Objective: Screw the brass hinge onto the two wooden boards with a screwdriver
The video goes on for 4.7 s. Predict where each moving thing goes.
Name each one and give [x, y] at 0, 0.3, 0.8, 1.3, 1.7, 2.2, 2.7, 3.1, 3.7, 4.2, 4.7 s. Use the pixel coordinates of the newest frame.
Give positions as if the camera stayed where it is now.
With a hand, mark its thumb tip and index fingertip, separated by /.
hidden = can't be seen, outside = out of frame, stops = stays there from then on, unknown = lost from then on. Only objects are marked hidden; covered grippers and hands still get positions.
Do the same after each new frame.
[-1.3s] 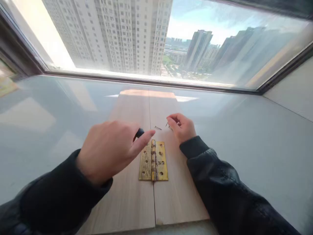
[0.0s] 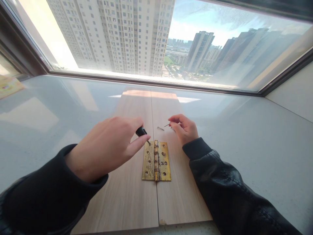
black-handled screwdriver: [141, 133] [141, 133] [141, 133] [145, 135] [149, 135] [148, 137] [147, 134] [146, 135] [145, 134] [142, 136] [142, 139]
left hand: [149, 135]/[137, 138] [147, 134]/[130, 142] [150, 134]/[131, 139] [150, 138]/[138, 143] [156, 139]/[134, 146] [156, 139]/[133, 151] [155, 136]/[136, 145] [156, 133]/[131, 149] [152, 138]/[134, 147] [153, 136]/[131, 149] [144, 141]/[135, 146]

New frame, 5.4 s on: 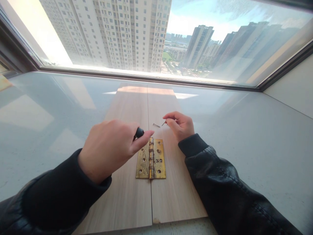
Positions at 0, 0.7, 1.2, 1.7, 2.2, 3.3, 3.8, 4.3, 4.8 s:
left hand: [153, 133]/[127, 146] [149, 136]/[125, 146] [144, 134]/[127, 144] [148, 133]/[128, 144] [149, 137]/[133, 144] [148, 136]/[127, 147] [145, 140]/[127, 144] [151, 138]/[128, 148] [149, 135]/[124, 147]

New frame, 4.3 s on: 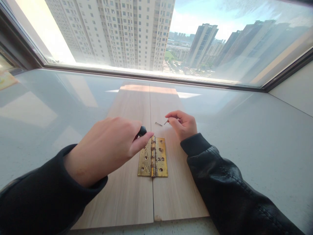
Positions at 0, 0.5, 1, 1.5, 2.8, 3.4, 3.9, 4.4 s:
black-handled screwdriver: [142, 131] [141, 131] [142, 131] [140, 133] [140, 131] [128, 117] stops
small silver screw: [166, 122] [166, 123] [166, 123] [166, 123] [166, 123] [144, 145] [140, 146] [142, 147]
left hand: [153, 136]/[129, 145] [151, 133]/[125, 144] [151, 135]/[128, 142] [146, 136]/[129, 142] [152, 136]/[128, 142] [133, 112]/[122, 124] [132, 117]/[121, 127] [134, 118]/[122, 127]
right hand: [170, 119]/[166, 118] [170, 118]/[166, 118] [171, 118]/[166, 118] [170, 118]/[166, 118] [171, 118]/[166, 118] [148, 142]/[144, 145] [147, 145]/[140, 147] [143, 146]/[144, 149]

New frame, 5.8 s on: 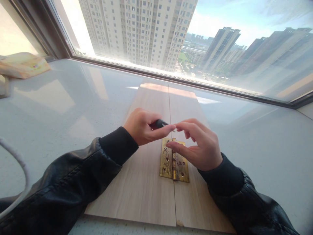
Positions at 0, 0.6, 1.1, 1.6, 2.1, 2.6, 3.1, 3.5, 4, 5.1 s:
black-handled screwdriver: [159, 124] [187, 129] [182, 132] [178, 134] [174, 134] [174, 131] [178, 133] [176, 132] [176, 130] [175, 133]
small silver screw: [166, 149] [166, 149] [162, 148] [160, 146] [159, 147] stops
left hand: [174, 128]/[152, 133] [139, 123]/[123, 135] [141, 124]/[124, 137] stops
right hand: [168, 144]/[174, 130] [186, 129]/[187, 116] [182, 135]/[184, 119] [177, 137]/[184, 135] [177, 140]/[167, 128] [177, 139]/[172, 124] [167, 136]/[185, 137] [177, 136]/[177, 129] [168, 132]/[171, 122] [175, 134]/[180, 132]

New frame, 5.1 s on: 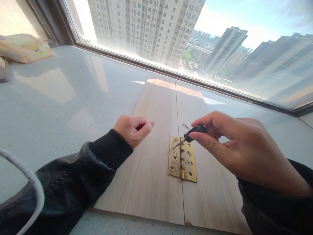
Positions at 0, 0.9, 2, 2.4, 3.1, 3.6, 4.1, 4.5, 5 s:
right hand: [194, 135]/[197, 133] [201, 134]/[197, 129] [191, 134]/[184, 120] [194, 138]/[207, 138] [196, 136]/[202, 135] [194, 138]/[186, 127] [190, 130]/[199, 131] [196, 134]/[194, 129] [192, 133]/[197, 130]

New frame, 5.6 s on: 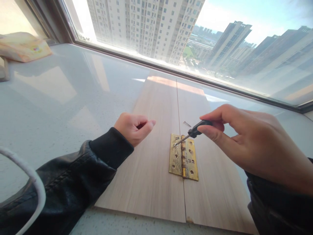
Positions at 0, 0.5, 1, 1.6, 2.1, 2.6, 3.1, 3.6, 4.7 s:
black-handled screwdriver: [196, 131] [191, 131] [192, 133] [191, 133] [191, 134] [189, 134] [187, 135] [190, 132] [192, 130]
right hand: [202, 129]/[205, 126] [190, 128]/[200, 129] [194, 132]/[199, 128] [198, 135]/[193, 128] [189, 130]/[203, 130] [187, 133]/[192, 128] [194, 136]/[184, 128] [189, 128]/[193, 124] [192, 127]/[193, 117]

